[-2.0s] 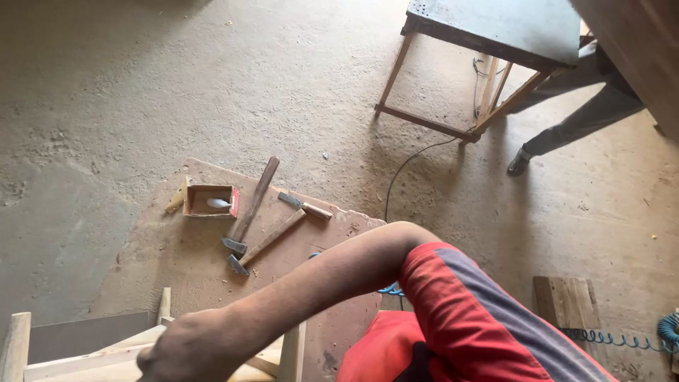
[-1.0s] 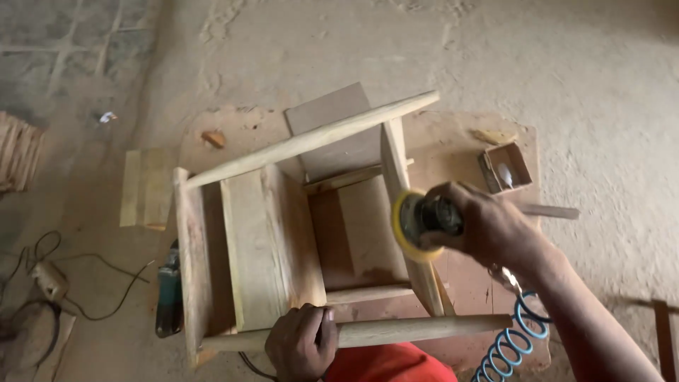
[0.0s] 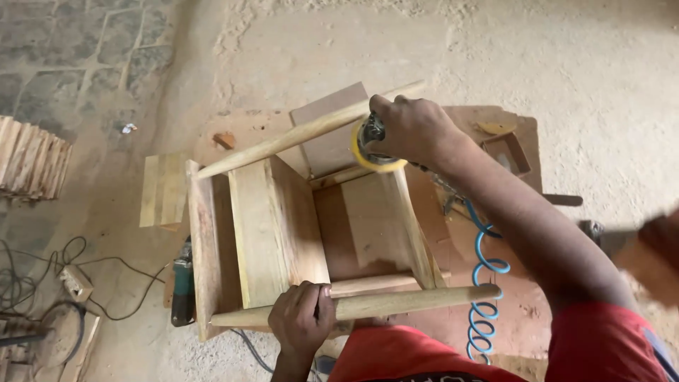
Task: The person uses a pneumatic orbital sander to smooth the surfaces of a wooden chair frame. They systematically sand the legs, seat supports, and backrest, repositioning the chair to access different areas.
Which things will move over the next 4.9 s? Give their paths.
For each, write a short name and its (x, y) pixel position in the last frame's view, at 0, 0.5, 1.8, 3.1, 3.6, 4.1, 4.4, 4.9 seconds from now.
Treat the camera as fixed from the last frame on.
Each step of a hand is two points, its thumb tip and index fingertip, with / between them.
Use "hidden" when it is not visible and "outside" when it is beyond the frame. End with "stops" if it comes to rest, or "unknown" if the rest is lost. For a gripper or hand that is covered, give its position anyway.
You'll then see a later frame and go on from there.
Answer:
wooden chair frame: (302, 223) (296, 217) (312, 203) (317, 206) (314, 209) (318, 204) (326, 207) (323, 207)
pneumatic orbital sander with yellow pad: (380, 141) (415, 236) (425, 211) (387, 161) (395, 167) (402, 232) (390, 168) (395, 179)
left hand: (323, 286)/(323, 292) (326, 282)/(324, 288) (331, 277)/(331, 283) stops
right hand: (377, 141)/(386, 111) (420, 246)/(420, 207) (424, 219)/(430, 185) (380, 170)/(398, 128) (389, 175)/(402, 133) (403, 242)/(403, 209) (386, 174)/(398, 137) (396, 181)/(404, 143)

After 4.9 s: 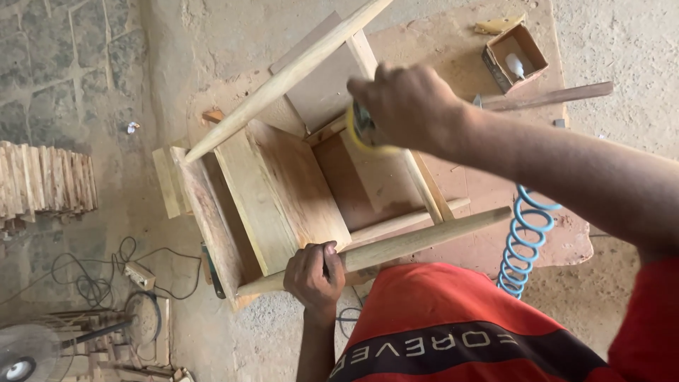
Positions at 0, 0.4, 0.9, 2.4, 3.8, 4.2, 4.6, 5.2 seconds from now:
wooden chair frame: (302, 175) (306, 176) (298, 177) (300, 158) (270, 178) (265, 192) (259, 192) (263, 198)
pneumatic orbital sander with yellow pad: (369, 124) (376, 164) (410, 186) (360, 65) (420, 178) (378, 229) (310, 264) (413, 254)
left hand: (326, 243)/(330, 248) (327, 241)/(332, 245) (326, 243)/(330, 247) (332, 227)/(337, 232) (320, 233)/(318, 244) (319, 250)/(318, 244) (270, 293)/(274, 275) (258, 293)/(261, 282)
right hand: (370, 126)/(367, 79) (386, 170)/(372, 132) (411, 203)/(404, 160) (361, 75)/(361, 36) (429, 191)/(418, 150) (383, 261)/(380, 218) (324, 294)/(308, 268) (391, 267)/(440, 256)

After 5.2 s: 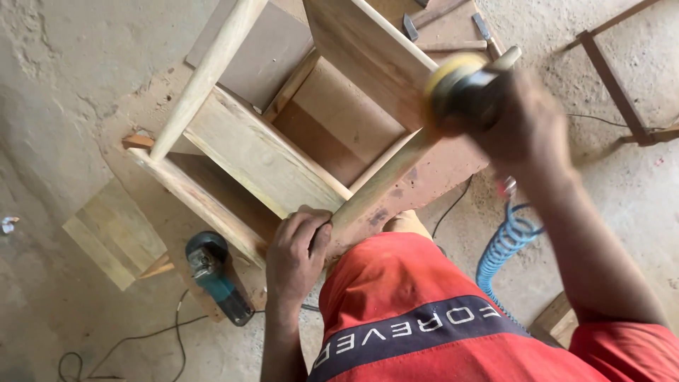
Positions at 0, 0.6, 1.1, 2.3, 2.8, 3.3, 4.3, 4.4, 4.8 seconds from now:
wooden chair frame: (302, 122) (312, 116) (307, 117) (306, 112) (337, 99) (326, 104) (339, 116) (333, 111) (307, 133)
pneumatic orbital sander with yellow pad: (465, 97) (381, 196) (491, 103) hidden hidden (544, 136) (519, 128) (492, 115) (345, 33)
left hand: (329, 227)/(326, 216) (328, 224)/(327, 212) (330, 219)/(327, 205) (245, 57)/(224, 51) (268, 71)/(247, 61) (345, 149)/(337, 143) (297, 169)/(265, 110) (256, 176)/(236, 133) (189, 195)/(201, 193)
right hand: (447, 125)/(490, 78) (382, 215)/(400, 191) (476, 119)/(512, 102) unknown

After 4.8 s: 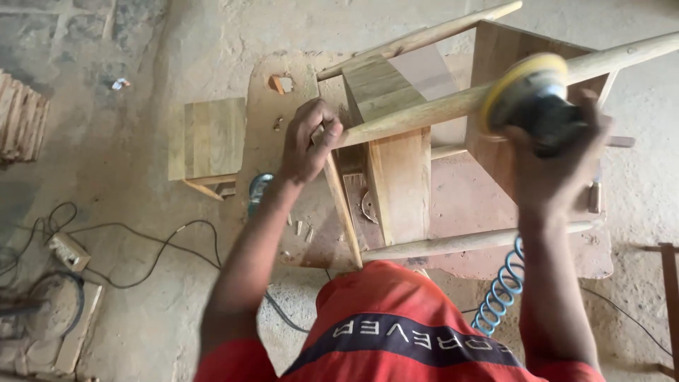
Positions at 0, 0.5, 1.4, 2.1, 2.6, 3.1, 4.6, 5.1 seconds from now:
wooden chair frame: (446, 149) (435, 133) (418, 149) (428, 162) (432, 162) (424, 167) (419, 149) (432, 157)
pneumatic orbital sander with yellow pad: (533, 104) (403, 107) (376, 89) (432, 99) (394, 100) (524, 68) (355, 124) (465, 176)
left hand: (334, 126)/(331, 132) (301, 95)/(321, 113) (291, 103)/(317, 108) (298, 91)/(316, 107) (296, 85)/(317, 103) (300, 89)/(317, 107) (295, 106)/(323, 107) (315, 161)/(335, 168)
right hand: (521, 131)/(583, 103) (389, 139)/(411, 100) (371, 103)/(373, 37) (415, 127)/(437, 98) (382, 132)/(385, 118) (493, 93)/(551, 71) (357, 143)/(362, 97) (446, 207)/(477, 163)

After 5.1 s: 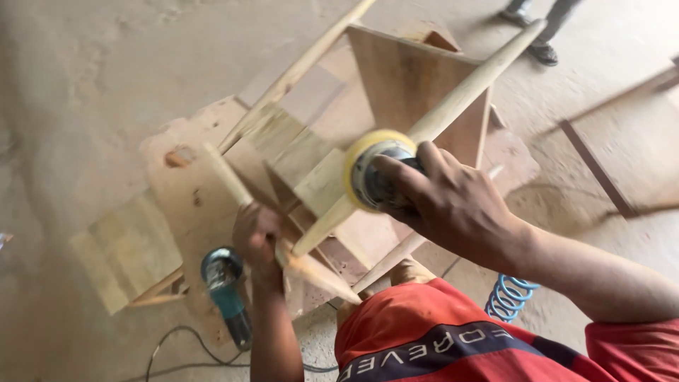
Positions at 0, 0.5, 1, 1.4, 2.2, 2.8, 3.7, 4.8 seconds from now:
wooden chair frame: (350, 170) (361, 161) (361, 161) (362, 157) (347, 160) (344, 165) (352, 164) (351, 151)
pneumatic orbital sander with yellow pad: (384, 173) (530, 145) (507, 172) (538, 114) (557, 109) (499, 168) (521, 149) (499, 142)
left hand: (253, 243)/(277, 232) (281, 270)/(296, 271) (307, 277)/(308, 277) (307, 229)/(302, 232) (271, 165)/(261, 164) (274, 159)/(266, 167) stops
right hand: (387, 207)/(384, 158) (514, 167)/(556, 128) (496, 196)/(532, 159) (531, 134)/(560, 94) (533, 131)/(582, 98) (475, 185)/(525, 164) (551, 145)/(522, 146) (487, 158)/(522, 129)

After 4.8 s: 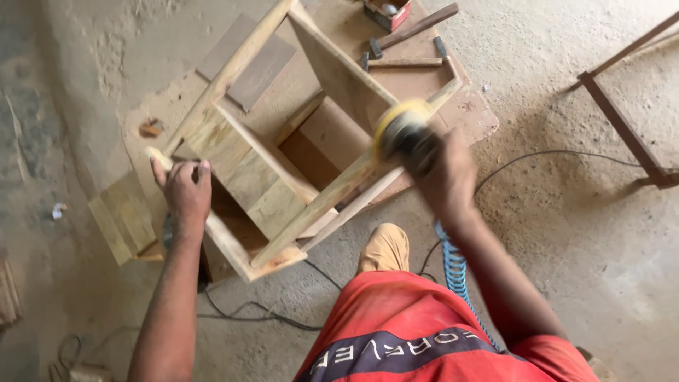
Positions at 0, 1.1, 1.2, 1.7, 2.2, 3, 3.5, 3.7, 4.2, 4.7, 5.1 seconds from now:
wooden chair frame: (292, 143) (281, 158) (281, 148) (275, 147) (273, 153) (282, 146) (283, 142) (283, 146) (276, 148) (271, 166) (264, 185)
pneumatic orbital sander with yellow pad: (410, 139) (323, 173) (344, 147) (416, 77) (419, 98) (399, 113) (393, 150) (396, 154) (447, 123) (450, 137) (442, 127)
left hand: (205, 161)/(203, 168) (197, 155)/(197, 161) (195, 155)/(198, 160) (197, 159)/(194, 164) (194, 165)/(193, 170) (198, 164)/(197, 170) (197, 152)/(196, 159) (195, 150)/(195, 157) (192, 161)/(191, 168) (190, 178)/(188, 185) (186, 203)/(184, 205)
right hand: (400, 156)/(431, 126) (324, 185)/(313, 144) (344, 161)/(337, 120) (406, 85)/(413, 43) (403, 113)/(400, 78) (399, 136)/(416, 98) (379, 168)/(411, 140) (377, 172)/(415, 146) (474, 130)/(441, 132) (460, 132)/(432, 132) (441, 105)/(407, 130)

